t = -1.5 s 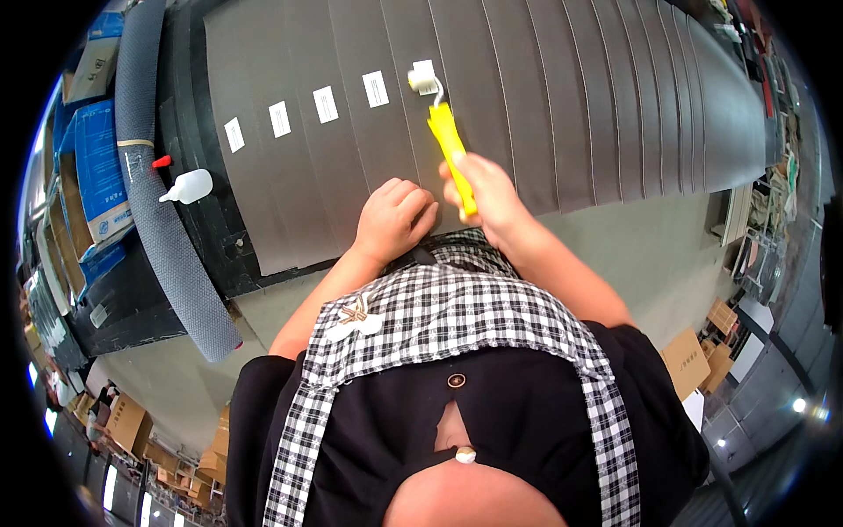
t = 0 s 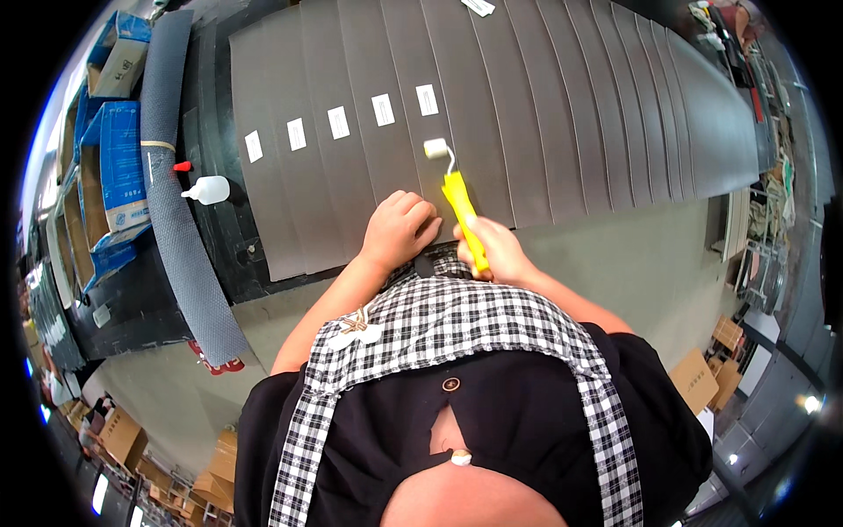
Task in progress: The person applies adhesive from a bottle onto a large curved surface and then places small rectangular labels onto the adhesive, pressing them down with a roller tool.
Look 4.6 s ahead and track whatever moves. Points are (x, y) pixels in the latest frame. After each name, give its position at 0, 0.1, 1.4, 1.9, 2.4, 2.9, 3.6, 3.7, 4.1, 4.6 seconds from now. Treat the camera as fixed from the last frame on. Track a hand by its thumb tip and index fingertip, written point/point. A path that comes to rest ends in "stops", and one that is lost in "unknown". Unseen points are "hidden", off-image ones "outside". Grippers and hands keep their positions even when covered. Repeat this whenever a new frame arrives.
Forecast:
yellow-handled roller: (461, 206) (479, 193) (410, 21) stops
white glue bottle: (209, 190) (209, 190) (345, 143) (476, 115) (511, 91) (514, 79) (511, 79) (510, 78) (511, 87) (506, 84)
left hand: (437, 221)/(430, 217) (436, 227)/(429, 218) (358, 152)/(332, 140) (483, 142)/(462, 120) (493, 178)/(471, 147) (491, 206)/(494, 194) (495, 208)/(496, 198) (494, 208)/(496, 198) stops
right hand: (466, 214)/(454, 235) (482, 206)/(466, 227) (447, 165)/(420, 158) (502, 120)/(448, 132) (524, 97)/(492, 99) (485, 104)/(499, 81) (479, 105)/(493, 78) (479, 104)/(492, 78) (481, 113)/(492, 88) (478, 110)/(488, 84)

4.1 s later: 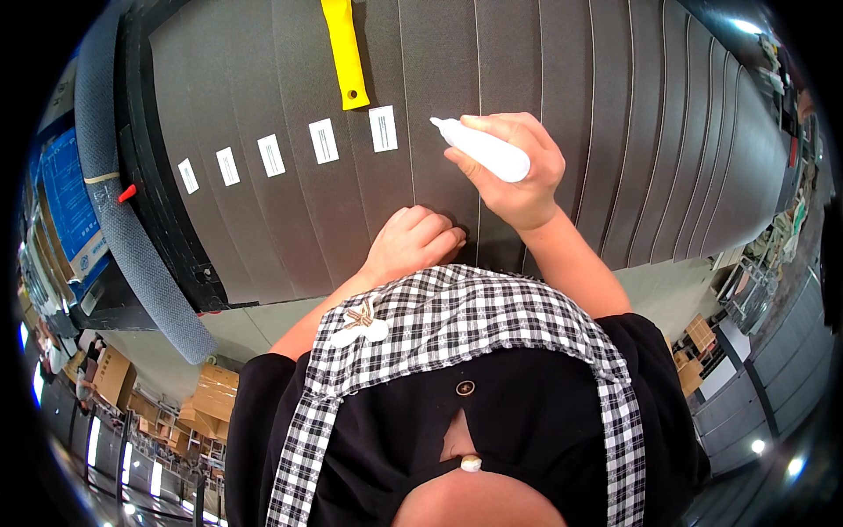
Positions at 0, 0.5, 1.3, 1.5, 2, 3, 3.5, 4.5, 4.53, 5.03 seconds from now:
white glue bottle: (486, 149) (480, 141) (495, 127) (502, 150) (491, 148) (509, 169) (512, 153) (483, 169) (480, 169) (491, 173)
right hand: (448, 150)/(468, 123) (446, 145)/(463, 115) (457, 129)/(479, 102) (464, 149)/(484, 123) (454, 149)/(473, 120) (472, 166)/(489, 141) (469, 152)/(489, 126) (452, 172)/(465, 147) (449, 172)/(463, 146) (456, 174)/(470, 147)

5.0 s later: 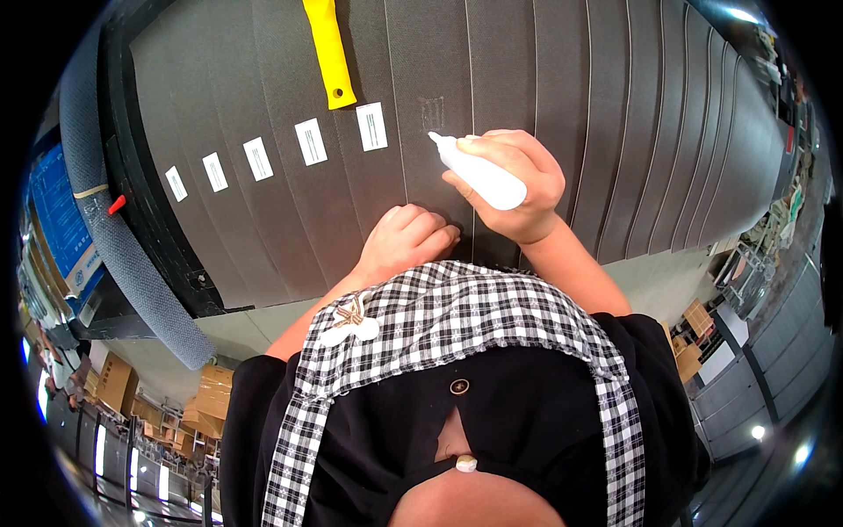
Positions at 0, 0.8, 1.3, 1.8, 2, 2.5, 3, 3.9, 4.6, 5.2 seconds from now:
white glue bottle: (483, 174) (487, 168) (494, 173) (472, 152) (406, 193) (159, 227) (152, 240) (147, 249) stops
small white rectangular label: hidden hidden hidden hidden outside outside outside outside (464, 192) (428, 130)
left hand: (448, 244)/(454, 232) (446, 241)/(452, 231) (450, 244)/(456, 234) (449, 222)/(416, 169) (421, 209)/(386, 168) (163, 227)/(156, 227) (155, 229)/(151, 234) (300, 197)/(262, 175) (433, 183)/(427, 174) (416, 154)/(417, 152)
right hand: (447, 171)/(462, 144) (453, 168)/(469, 141) (461, 168)/(482, 141) (503, 145)/(455, 140) (420, 174)/(379, 181) outside outside outside (455, 179)/(456, 163) (437, 119)/(440, 116)

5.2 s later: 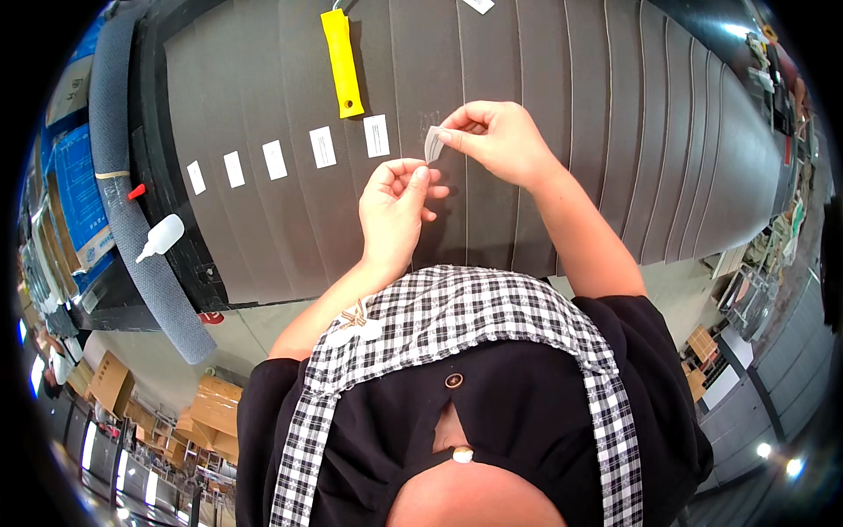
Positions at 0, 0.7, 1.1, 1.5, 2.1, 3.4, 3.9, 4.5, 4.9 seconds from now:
white glue bottle: (162, 237) (162, 237) (162, 237) (167, 234) (219, 235) (504, 160) (491, 167) (488, 179) (473, 170)
small white rectangular label: (433, 144) (437, 129) (447, 139) (486, 114) (494, 67) stops
left hand: (422, 167)/(423, 166) (430, 170)/(427, 171) (369, 188)/(358, 182) (180, 227)/(161, 251) (241, 219)/(219, 207) (438, 235)/(439, 231) stops
right hand: (442, 135)/(446, 133) (441, 118)/(451, 117) (455, 128)/(463, 128) (503, 107)/(502, 107) (480, 166)/(484, 127) (478, 171)/(500, 141) (465, 175)/(487, 149) (460, 186)/(482, 160) (447, 177)/(468, 150)

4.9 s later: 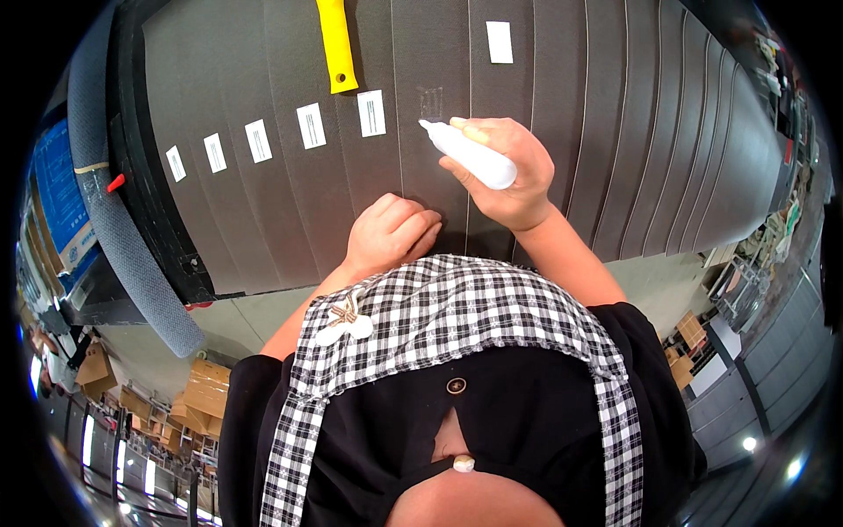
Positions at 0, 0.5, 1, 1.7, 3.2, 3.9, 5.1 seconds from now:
white glue bottle: (473, 155) (480, 168) (476, 161) (486, 164) (145, 229) (144, 236) (144, 236)
small white rectangular label: (499, 42) (499, 42) (499, 42) (499, 42) (496, 43) (498, 42) (438, 120)
left hand: (434, 224)/(436, 218) (434, 223)/(436, 218) (435, 224)/(436, 218) (435, 224)/(437, 220) (145, 223)/(126, 239) (163, 262)/(132, 298) (437, 153)/(437, 159)
right hand: (442, 160)/(467, 133) (447, 173)/(470, 147) (447, 166)/(471, 139) (453, 166)/(478, 142) (492, 71)/(498, 55) (499, 57)/(508, 63) (444, 105)/(452, 103)

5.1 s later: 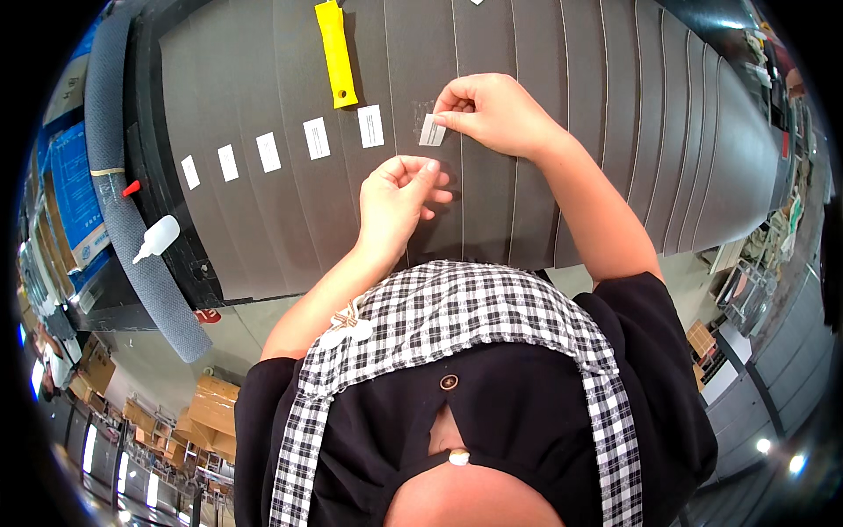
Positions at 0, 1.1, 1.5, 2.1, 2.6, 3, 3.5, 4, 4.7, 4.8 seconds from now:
yellow-handled roller: (335, 37) (335, 37) (335, 37) (335, 37) (331, 81) (452, 182) (429, 163) (439, 186) (432, 175) (434, 180)
left hand: (434, 163)/(434, 170) (444, 190)/(434, 142) (449, 189)/(436, 138) (375, 104)/(332, 75) (372, 118)/(338, 111) (457, 246)/(429, 230) (430, 242)/(419, 245) stops
right hand: (439, 118)/(447, 116) (434, 110)/(441, 104) (435, 107)/(444, 97) (469, 86)/(483, 89) (452, 189)/(442, 162) (451, 191)/(430, 196) (432, 159)/(415, 176) (446, 171)/(423, 190) (439, 165)/(418, 184) (437, 167)/(419, 187)

